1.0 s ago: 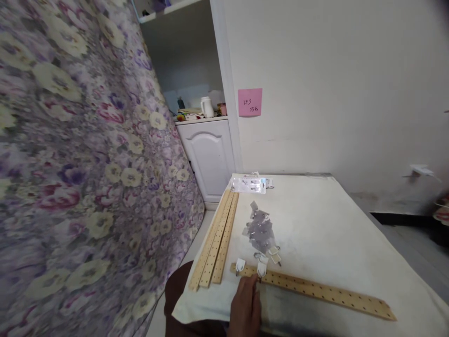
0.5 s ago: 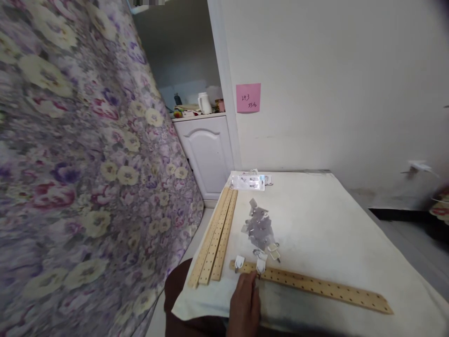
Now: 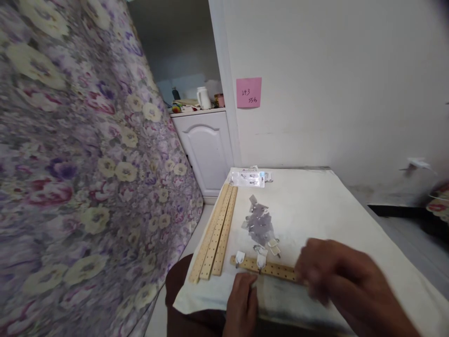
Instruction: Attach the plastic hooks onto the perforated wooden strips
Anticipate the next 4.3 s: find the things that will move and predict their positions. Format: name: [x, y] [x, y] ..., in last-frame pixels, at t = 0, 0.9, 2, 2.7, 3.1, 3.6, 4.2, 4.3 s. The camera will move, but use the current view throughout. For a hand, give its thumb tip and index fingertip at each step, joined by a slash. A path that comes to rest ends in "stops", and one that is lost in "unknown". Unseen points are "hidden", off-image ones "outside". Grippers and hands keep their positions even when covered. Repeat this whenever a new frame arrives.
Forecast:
perforated wooden strip: [289, 273] [301, 276] [300, 281] stops
white plastic hook: [261, 262] [257, 253] stops
white plastic hook: [276, 251] [276, 251] [279, 250] [279, 266] [282, 277] [280, 269] [276, 263] [276, 264]
left hand: [256, 290]/[260, 280] [252, 286]/[259, 286] [250, 271]/[251, 268] [275, 267]/[275, 266] [280, 272]/[279, 281] [271, 281]/[274, 286] [273, 282]/[274, 279] [275, 284]/[274, 282]
right hand: [312, 295]/[304, 287] [300, 281]/[296, 272] [288, 257]/[286, 260] [285, 277]/[288, 283] [291, 272]/[290, 276] [283, 264]/[282, 267] [280, 259]/[280, 261] [280, 259]/[280, 262]

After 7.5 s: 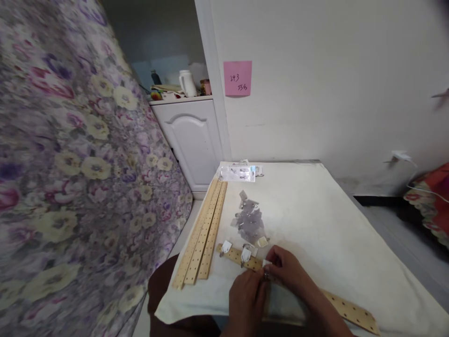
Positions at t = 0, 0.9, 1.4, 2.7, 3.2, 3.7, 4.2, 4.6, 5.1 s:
left hand: [262, 283]/[265, 274] [241, 276]/[242, 269] [241, 269]/[242, 272] [241, 270]/[241, 275] [240, 272]/[241, 275] [247, 286]/[248, 286] [263, 284]/[266, 282] stops
right hand: [268, 268]/[270, 265] [272, 252]/[269, 256] [252, 251]/[250, 254] [247, 259]/[250, 255] [247, 260]/[250, 255] [274, 256]/[272, 259] [270, 262]/[269, 264] [269, 262]/[269, 264] [267, 265]/[269, 265]

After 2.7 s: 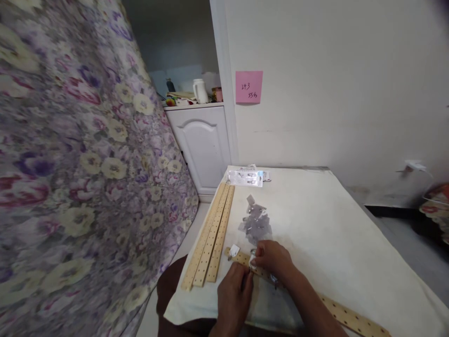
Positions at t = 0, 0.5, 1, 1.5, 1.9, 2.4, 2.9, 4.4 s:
left hand: [250, 274]/[250, 279] [249, 276]/[250, 280] [257, 291]/[257, 291] [272, 290]/[275, 288] [271, 288]/[273, 290] [272, 288]/[274, 290] [272, 289]/[274, 290] [265, 293]/[270, 292]
right hand: [256, 263]/[259, 259] [256, 264]/[259, 259] [283, 262]/[282, 265] [280, 268]/[278, 270] [278, 268]/[278, 270] [277, 271]/[279, 271] [275, 272]/[277, 270] [267, 239]/[268, 245]

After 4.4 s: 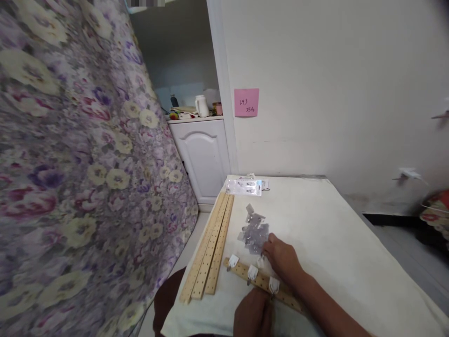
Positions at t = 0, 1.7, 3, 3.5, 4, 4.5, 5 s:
white plastic hook: [265, 253] outside [307, 303] [304, 299] stops
left hand: [265, 306]/[271, 305] outside [304, 318]/[308, 317] [302, 320]/[306, 313] stops
right hand: [266, 249]/[267, 255] [303, 336]/outside [317, 312]/[305, 302] [313, 298]/[301, 292] [311, 293]/[301, 289] [310, 297]/[302, 290] [309, 301]/[302, 291]

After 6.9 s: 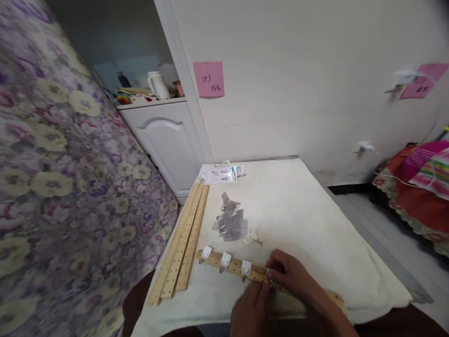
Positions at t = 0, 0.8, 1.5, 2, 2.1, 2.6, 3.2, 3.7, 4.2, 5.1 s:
perforated wooden strip: [263, 275] [263, 275] [263, 275] [263, 275] [263, 275] [263, 275] [263, 275] [266, 279] [259, 269] [259, 266]
white plastic hook: [225, 260] [225, 260] [225, 260] [225, 260] [225, 260] [225, 260] [225, 260] [226, 262] [223, 249] [223, 246]
white plastic hook: [246, 269] [246, 269] [246, 269] [246, 269] [246, 269] [246, 269] [246, 269] [246, 269] [241, 260] [241, 255]
white plastic hook: [271, 277] [270, 278] [270, 278] [270, 278] [270, 278] [270, 278] [270, 278] [272, 278] [265, 269] [264, 266]
left hand: [259, 305]/[271, 280] [227, 259]/[230, 238] [218, 224]/[215, 220] unknown
right hand: [271, 275]/[270, 272] [269, 271]/[267, 267] [271, 270]/[267, 266] [270, 270]/[267, 267] [271, 270]/[267, 266] [271, 269]/[267, 266] [277, 276]/[272, 263] [299, 299]/[295, 291] [289, 292]/[288, 285] [263, 245]/[263, 246]

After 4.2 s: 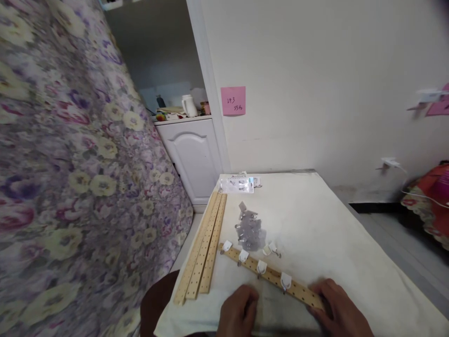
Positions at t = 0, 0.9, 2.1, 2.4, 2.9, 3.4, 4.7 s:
white plastic hook: [274, 247] [274, 247] [316, 305] [316, 307] [317, 295] [312, 290] [315, 292]
left hand: [255, 303]/[256, 309] [255, 293]/[256, 303] [311, 331]/[313, 331] [304, 330]/[309, 333] [311, 314]/[314, 319] [309, 310]/[314, 314] [311, 312]/[316, 313]
right hand: [313, 307]/[311, 300] [283, 256]/[283, 256] [316, 323]/[319, 335] [314, 323]/[317, 336] [324, 295]/[319, 292] [318, 287]/[314, 288] [320, 288]/[319, 292]

